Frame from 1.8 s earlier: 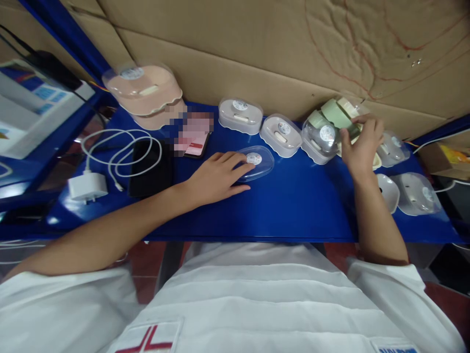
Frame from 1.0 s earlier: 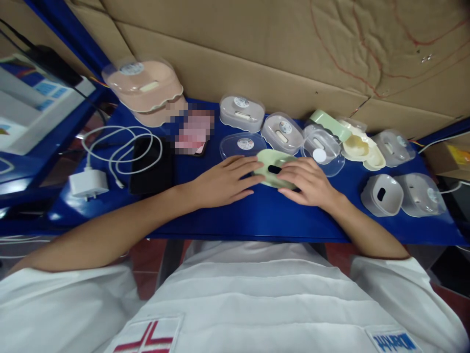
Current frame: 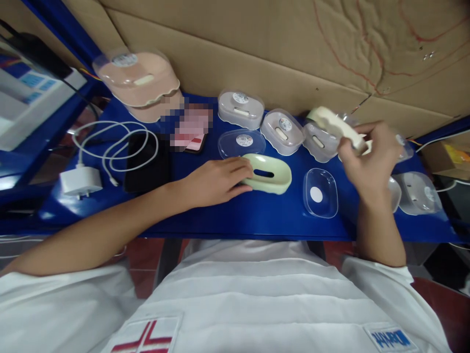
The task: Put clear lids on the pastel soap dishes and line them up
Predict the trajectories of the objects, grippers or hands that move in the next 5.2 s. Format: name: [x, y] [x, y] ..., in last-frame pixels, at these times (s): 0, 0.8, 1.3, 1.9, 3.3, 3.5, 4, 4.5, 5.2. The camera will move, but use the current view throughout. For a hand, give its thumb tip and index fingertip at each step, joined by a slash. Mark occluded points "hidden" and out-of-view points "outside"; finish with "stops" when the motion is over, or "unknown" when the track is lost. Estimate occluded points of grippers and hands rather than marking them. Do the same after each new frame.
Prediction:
green soap dish: [266, 174] [261, 181] [257, 183] [253, 181] [261, 170] [262, 170] [252, 156] [237, 137] [237, 137]
clear lid with sticker: [242, 144] [242, 144] [242, 144] [242, 143] [262, 163] [262, 163] [252, 149] [237, 129] [237, 129]
cream drip tray: [343, 128] [259, 204] [260, 202] hidden hidden hidden hidden hidden hidden
clear lid with sticker: [321, 192] [321, 192] [321, 192] [321, 192] [321, 192] [321, 192] [321, 192] [298, 179] [293, 181]
lilac-grey soap dish: [321, 141] [321, 141] [321, 141] [321, 141] [321, 141] [321, 141] [321, 141] [321, 141] [322, 130]
left hand: [250, 187]/[251, 180] [252, 204]/[246, 197] [244, 206]/[254, 198] [241, 165]/[249, 154] [253, 184]/[254, 168] [252, 182]/[255, 167] [238, 166]/[246, 152] [255, 211]/[275, 198] [251, 199]/[267, 188]
right hand: [344, 143]/[350, 136] [274, 210]/[268, 194] [273, 201]/[257, 190] [270, 198]/[261, 186] [279, 185]/[273, 157] [281, 184]/[276, 159] [296, 165]/[295, 162] [305, 153]/[300, 166] [325, 136]/[323, 135]

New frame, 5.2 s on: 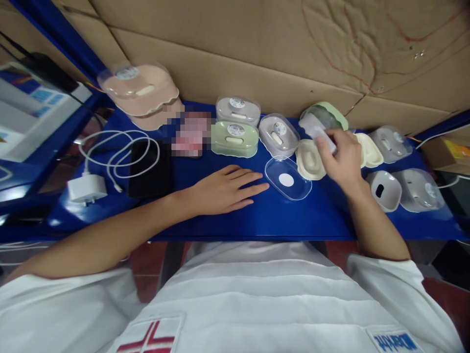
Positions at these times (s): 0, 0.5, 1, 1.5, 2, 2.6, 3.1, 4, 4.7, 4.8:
clear lid with sticker: [288, 178] [288, 178] [288, 178] [288, 178] [294, 180] [314, 173] [314, 173] [290, 166] [304, 199] [306, 201]
lilac-grey soap dish: [318, 130] [257, 174] [254, 166] [257, 138] [262, 164] [259, 181] [258, 185] [251, 178] [253, 174] [254, 175]
cream drip tray: [310, 160] [310, 160] [314, 150] [254, 204] [258, 187] [262, 203] hidden hidden hidden hidden
left hand: [250, 200]/[266, 189] [243, 189]/[244, 186] [245, 182]/[244, 177] [233, 170]/[238, 157] [244, 183]/[251, 173] [246, 200]/[249, 192] [244, 199]/[246, 195] [248, 196]/[256, 173] [248, 191]/[258, 168] [248, 193]/[258, 164]
right hand: [320, 136]/[319, 135] [281, 180]/[279, 166] [317, 161]/[319, 162] [257, 228]/[264, 219] [278, 195]/[279, 169] [273, 213]/[260, 187] [270, 206]/[270, 187] [309, 166]/[310, 137] [296, 195]/[293, 177] [299, 190]/[297, 182]

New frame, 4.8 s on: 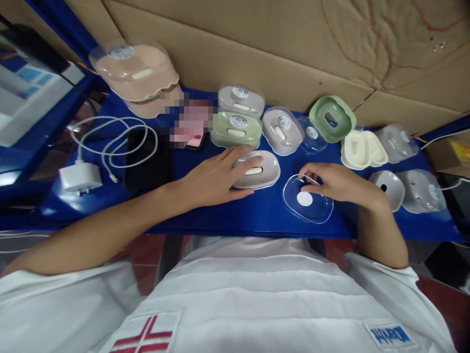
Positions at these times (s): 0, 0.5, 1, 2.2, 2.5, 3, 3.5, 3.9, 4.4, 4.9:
clear lid with sticker: [308, 198] [262, 180] [262, 172] [261, 168] [251, 90] [236, 78] stops
lilac-grey soap dish: [256, 170] [261, 187] [260, 179] [259, 176] [250, 103] [236, 90] stops
green soap dish: [332, 119] [332, 119] [332, 119] [332, 119] [332, 119] [332, 119] [330, 114] [310, 119] [322, 119] [262, 171]
clear lid with sticker: [312, 135] [312, 135] [312, 135] [312, 135] [312, 135] [316, 146] [317, 153] stops
left hand: [249, 188]/[261, 159] [255, 207]/[268, 156] [250, 195]/[260, 157] [248, 192]/[258, 155] [248, 127]/[238, 72] [246, 137]/[247, 95] [247, 187]/[260, 183] [249, 191]/[257, 186] [250, 188]/[262, 182] [252, 185]/[253, 183]
right hand: [301, 188]/[300, 179] [271, 198]/[264, 186] [275, 192]/[257, 182] [268, 196]/[264, 161] [289, 173]/[294, 137] [314, 141]/[316, 134] [330, 134]/[349, 117] [328, 126]/[328, 125] [326, 133]/[327, 125] [317, 154]/[309, 150]

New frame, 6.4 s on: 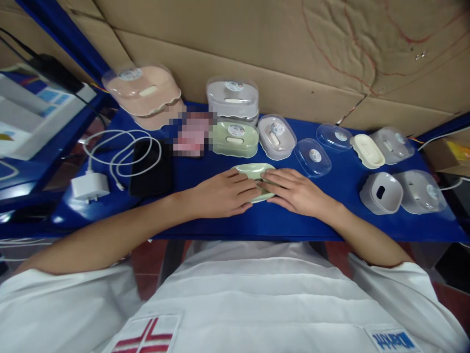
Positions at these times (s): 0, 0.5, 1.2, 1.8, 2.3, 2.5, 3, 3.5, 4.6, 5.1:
green soap dish: [256, 181] [261, 175] [262, 182] [262, 181] [261, 182] [261, 182] [260, 179] [282, 172] [282, 146] [280, 147]
clear lid with sticker: [313, 157] [310, 156] [265, 173] [264, 175] [263, 175] [262, 177] [262, 173] [286, 166] [285, 140] [282, 140]
lilac soap dish with clear lid: [277, 136] [277, 136] [277, 136] [277, 136] [277, 136] [277, 136] [277, 136] [277, 136] [288, 120] [280, 119]
left hand: [252, 203]/[261, 194] [247, 191]/[262, 185] [254, 197]/[259, 148] [252, 195]/[264, 165] [251, 195]/[265, 166] [250, 194]/[265, 171] [248, 192]/[260, 171] [249, 198]/[262, 163] [231, 160]/[238, 141] [235, 164]/[240, 145]
right hand: [268, 200]/[257, 186] [292, 170]/[294, 155] [284, 185]/[279, 167] [272, 205]/[262, 179] [276, 197]/[265, 171] [269, 211]/[262, 172] [273, 204]/[262, 169] [296, 190]/[285, 162] [286, 166]/[306, 126] [310, 141]/[320, 119]

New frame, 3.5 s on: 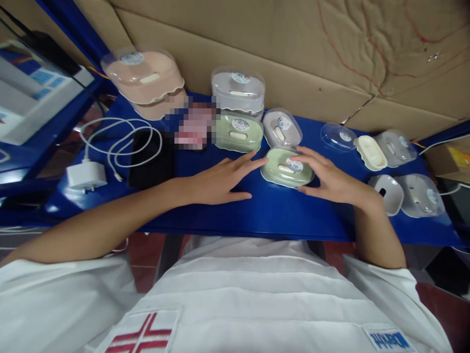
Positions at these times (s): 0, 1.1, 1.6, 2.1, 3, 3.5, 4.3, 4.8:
green soap dish: [287, 170] [288, 144] stops
clear lid with sticker: [290, 164] [291, 138] stops
clear lid with sticker: [339, 137] [339, 137] [339, 137] [322, 170] [278, 208] [253, 216] [267, 171] [267, 171]
cream drip tray: [371, 152] [371, 152] [371, 152] [371, 152] [298, 183] [279, 180] [265, 178] [266, 175]
lilac soap dish with clear lid: [282, 129] [295, 117] [287, 116] stops
left hand: [251, 195]/[266, 160] [235, 155]/[243, 136] [238, 160]/[244, 140] [250, 194]/[261, 190] [249, 219]/[275, 203] [235, 222]/[260, 202] [250, 185]/[261, 167] [249, 187]/[257, 172]
right hand: [299, 189]/[289, 160] [289, 164]/[312, 125] [315, 140]/[326, 118] [323, 157]/[323, 159] [291, 196]/[279, 174] [288, 201]/[278, 197] [274, 197]/[265, 168] [286, 182]/[280, 160]

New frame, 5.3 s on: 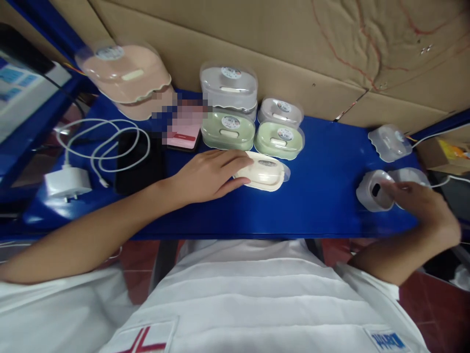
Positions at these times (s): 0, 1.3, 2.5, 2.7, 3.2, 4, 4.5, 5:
clear lid with sticker: [264, 169] [259, 146] [266, 167] [261, 173] [256, 177] [254, 167] stops
cream drip tray: [260, 175] [244, 189] hidden hidden hidden hidden hidden hidden
lilac-grey soap dish: hidden [252, 169] [264, 176] [262, 179] [255, 182] [253, 172] stops
left hand: [247, 181]/[251, 164] [239, 170]/[249, 139] [249, 183]/[256, 160] [249, 193]/[256, 176] [244, 199]/[250, 181] [243, 196]/[235, 177] [242, 195]/[235, 181] [243, 189]/[245, 176]

